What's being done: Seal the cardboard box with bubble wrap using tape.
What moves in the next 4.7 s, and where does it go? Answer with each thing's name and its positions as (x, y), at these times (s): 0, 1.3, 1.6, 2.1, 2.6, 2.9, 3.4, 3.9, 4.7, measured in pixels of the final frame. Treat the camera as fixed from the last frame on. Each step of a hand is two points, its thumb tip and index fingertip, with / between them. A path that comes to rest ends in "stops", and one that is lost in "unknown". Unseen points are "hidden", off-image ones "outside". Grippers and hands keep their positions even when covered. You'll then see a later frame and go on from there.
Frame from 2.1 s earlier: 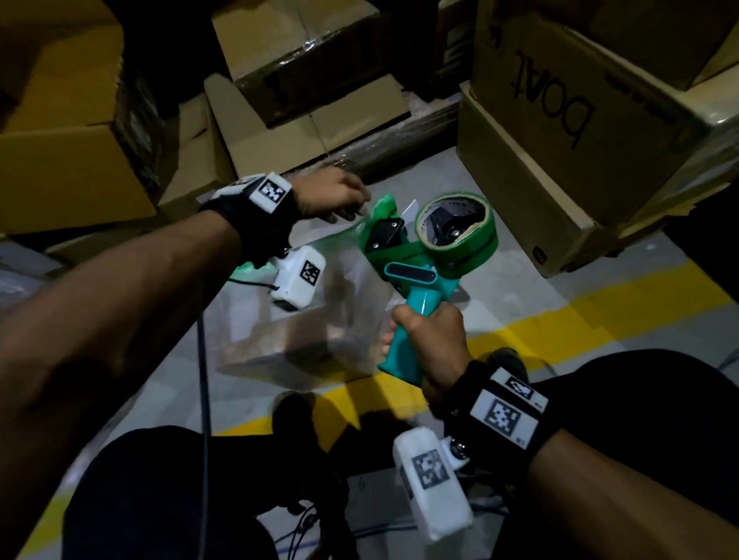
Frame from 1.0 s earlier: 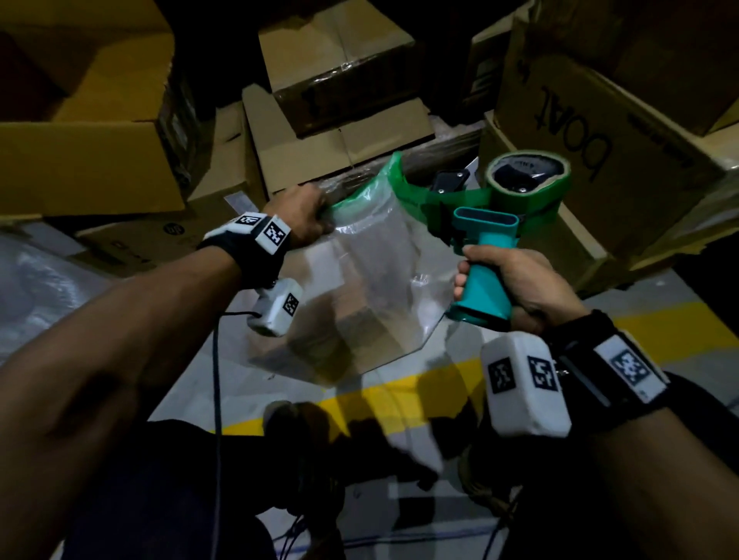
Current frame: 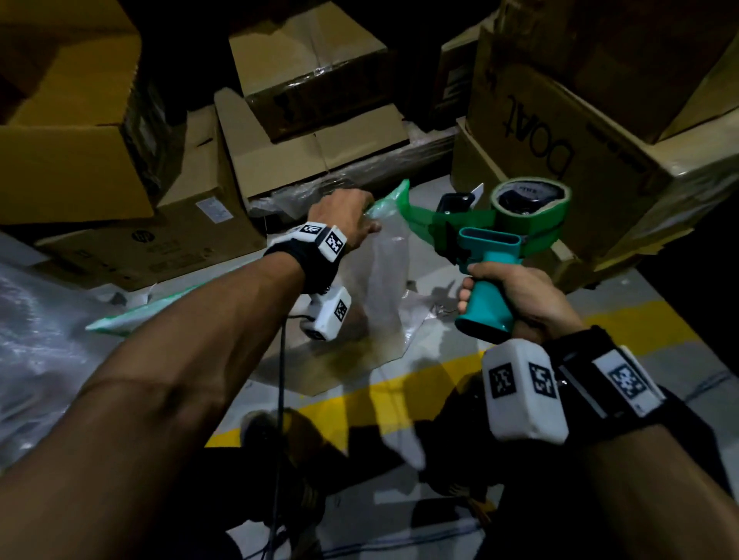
teal tape dispenser with green tape roll: (494, 234) (466, 250) (453, 254) (429, 259) (408, 257) (402, 253) (424, 213) (418, 192) (420, 195)
cardboard box in clear bubble wrap bag with green tape: (346, 306) (348, 309) (343, 313) (322, 314) (313, 314) (312, 316) (330, 300) (363, 347) (355, 337)
left hand: (380, 223)/(368, 217) (396, 200)/(376, 212) (395, 204)/(378, 204) (350, 231)/(332, 237) (343, 235)/(333, 238) (325, 257)/(339, 230) (313, 249)/(294, 247) (368, 263)/(354, 259) (332, 179)/(349, 157)
right hand: (465, 271)/(469, 274) (441, 294)/(443, 290) (430, 302)/(434, 296) (405, 304)/(409, 300) (383, 300)/(388, 301) (378, 293)/(380, 295) (400, 246)/(403, 248) (401, 225)/(405, 228) (405, 235)/(409, 235)

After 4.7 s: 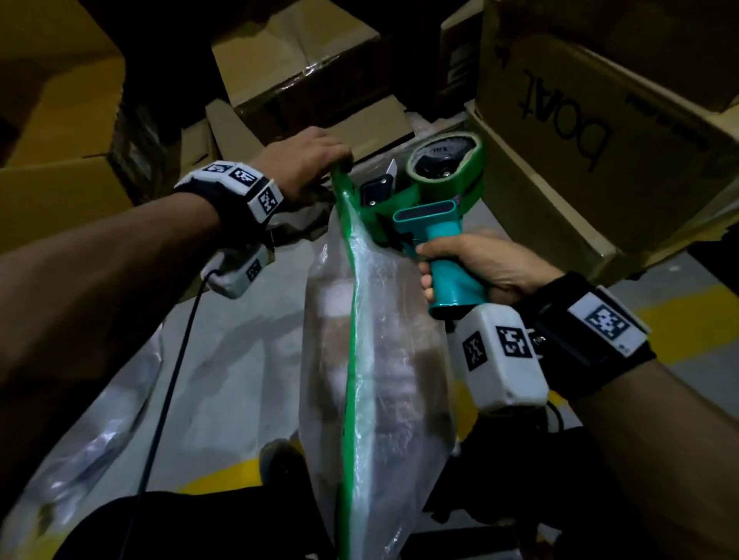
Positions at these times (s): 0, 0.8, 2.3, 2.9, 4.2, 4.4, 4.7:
teal tape dispenser with green tape roll: (430, 208) (415, 196) (347, 292) (342, 304) (322, 283) (319, 282) (318, 295)
cardboard box in clear bubble wrap bag with green tape: (369, 369) (368, 377) (336, 395) (342, 413) (317, 378) (311, 374) (308, 371)
left hand: (327, 194)/(345, 167) (292, 194)/(297, 189) (205, 249)/(222, 232) (266, 288)/(268, 309) (265, 264)/(262, 255) (258, 264)/(257, 258) (252, 265)/(246, 259)
right hand: (417, 257)/(421, 257) (412, 247)/(414, 246) (372, 345)/(375, 333) (368, 355)/(376, 341) (338, 342)/(341, 320) (338, 344)/(339, 321) (339, 354)/(345, 346)

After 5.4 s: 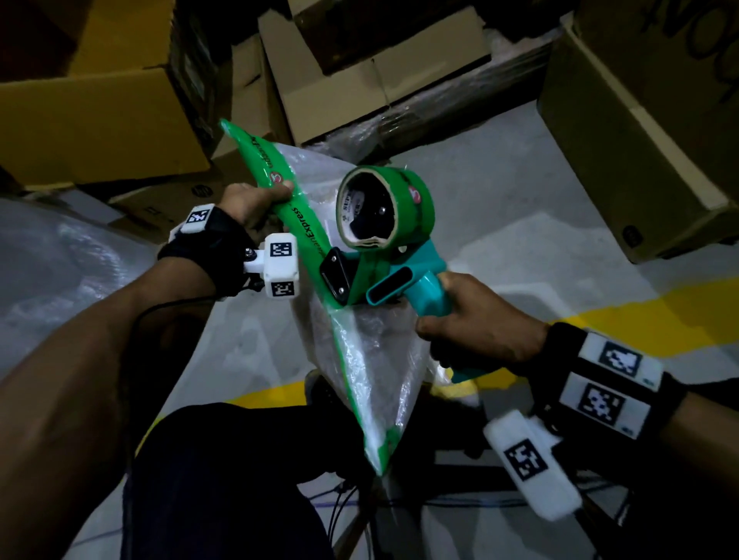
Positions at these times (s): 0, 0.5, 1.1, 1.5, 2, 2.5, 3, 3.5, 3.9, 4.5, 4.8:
teal tape dispenser with green tape roll: (390, 268) (393, 267) (382, 243) (389, 228) (390, 230) (387, 258) (387, 266) (391, 274) (397, 261) (394, 254) (394, 254)
cardboard box in clear bubble wrap bag with green tape: (352, 318) (352, 313) (351, 303) (353, 282) (339, 270) (315, 240) (321, 243) (320, 243) (323, 239) (322, 229) (321, 226)
left hand: (294, 189)/(291, 197) (332, 250)/(327, 262) (316, 219)/(313, 222) (316, 210)/(315, 210) (293, 204)/(291, 204) (286, 203)/(283, 203) (307, 215)/(302, 239) (335, 264)/(333, 268) (332, 240)/(326, 271) (313, 245)/(315, 244) (310, 245)/(311, 242)
right hand: (415, 323)/(424, 306) (419, 325)/(420, 306) (400, 303)/(406, 291) (403, 288)/(407, 272) (408, 295)/(416, 281) (418, 316)/(422, 298) (419, 323)/(420, 302) (418, 330)/(420, 315) (420, 326)/(424, 307) (422, 316)/(428, 311) (418, 316)/(426, 310)

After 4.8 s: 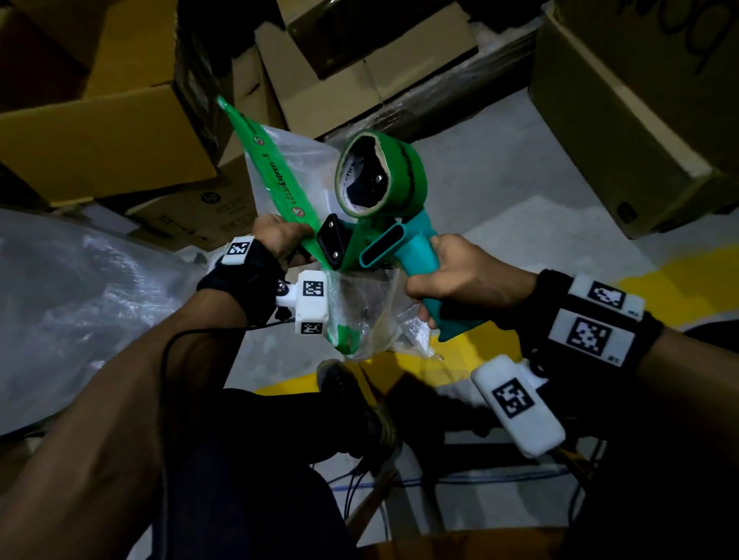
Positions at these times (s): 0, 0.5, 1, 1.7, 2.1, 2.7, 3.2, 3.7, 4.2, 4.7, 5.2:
teal tape dispenser with green tape roll: (383, 232) (386, 273) (401, 216) (405, 259) (400, 259) (415, 240) (437, 218) (420, 250) (420, 277) (433, 287) (436, 286)
cardboard box in clear bubble wrap bag with green tape: (320, 216) (312, 226) (307, 228) (321, 223) (322, 227) (329, 218) (329, 220) (330, 219) (322, 222) (326, 236) (319, 234)
left hand: (310, 234)/(311, 231) (290, 226)/(283, 227) (270, 206)/(275, 214) (348, 251)/(336, 269) (340, 255)/(341, 255) (339, 248)/(339, 246) (338, 250)/(337, 249) (336, 248)/(334, 242) (326, 242)/(325, 247) (315, 282)/(324, 233) (362, 316)/(357, 279)
right hand: (409, 287)/(416, 281) (421, 326)/(424, 310) (432, 275)/(429, 260) (442, 312)/(437, 299) (435, 311)/(424, 295) (441, 299)/(441, 294) (460, 276)/(459, 272) (447, 315)/(448, 304) (451, 340)/(443, 332) (464, 343)/(457, 338) (468, 341)/(466, 342)

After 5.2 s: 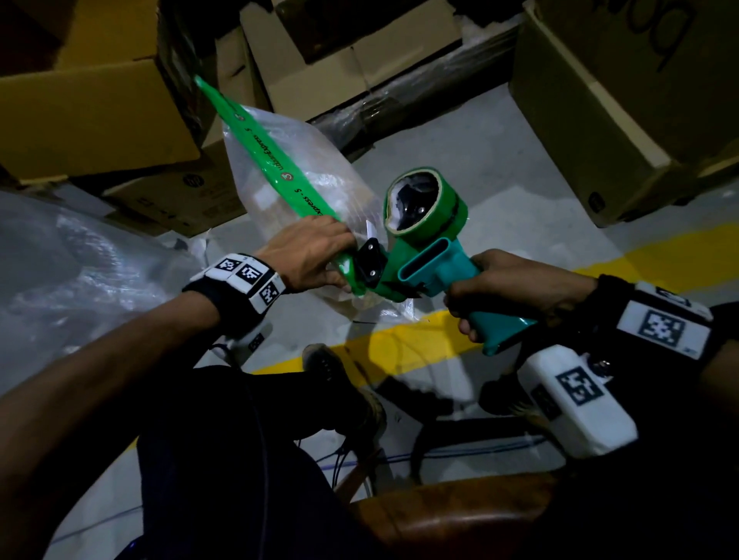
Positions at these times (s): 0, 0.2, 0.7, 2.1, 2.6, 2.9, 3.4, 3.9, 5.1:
teal tape dispenser with green tape roll: (425, 254) (430, 233) (420, 209) (386, 233) (391, 208) (404, 177) (445, 181) (461, 162) (491, 123)
cardboard box in clear bubble wrap bag with green tape: (312, 208) (311, 206) (318, 223) (324, 226) (327, 227) (329, 229) (330, 225) (333, 224) (331, 219)
left hand: (353, 289)/(348, 254) (352, 267)/(330, 247) (330, 236)/(309, 220) (342, 238)/(325, 225) (357, 242)/(335, 231) (339, 233)/(323, 225) (343, 222)/(323, 219) (349, 215)/(331, 217) (363, 227)/(354, 217)
right hand: (455, 305)/(452, 306) (456, 292)/(455, 295) (460, 273)/(457, 264) (453, 277)/(450, 259) (452, 238)/(453, 223) (462, 227)/(462, 215) (482, 246)/(493, 226) (493, 208)/(502, 185) (555, 177)/(571, 141)

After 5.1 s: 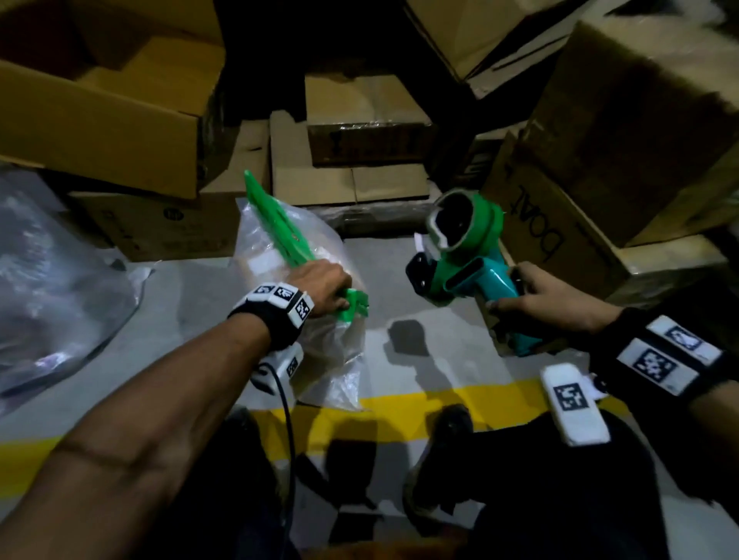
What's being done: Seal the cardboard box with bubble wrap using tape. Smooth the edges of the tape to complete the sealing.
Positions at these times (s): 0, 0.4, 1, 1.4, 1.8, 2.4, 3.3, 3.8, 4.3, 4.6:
teal tape dispenser with green tape roll: (466, 264) (525, 241) outside outside outside hidden hidden hidden hidden hidden
cardboard box in clear bubble wrap bag with green tape: (303, 289) (295, 284) (289, 259) (289, 259) (289, 259) (294, 283) (318, 301) (326, 303) stops
left hand: (347, 302)/(341, 292) (378, 291)/(375, 277) (537, 166)/(526, 156) (507, 187)/(497, 180) (407, 256)/(392, 264) (313, 302)/(326, 270) (337, 264)/(327, 256) (361, 260)/(356, 256) (357, 258)/(363, 249) (354, 260)/(361, 255)
right hand: (490, 305)/(500, 288) (548, 272)/(548, 247) (720, 62)/outside (734, 67)/outside (619, 120)/(642, 99) (373, 299)/(374, 276) (359, 276)/(363, 268) (362, 277)/(368, 270) (362, 274)/(369, 258) (362, 274)/(367, 269)

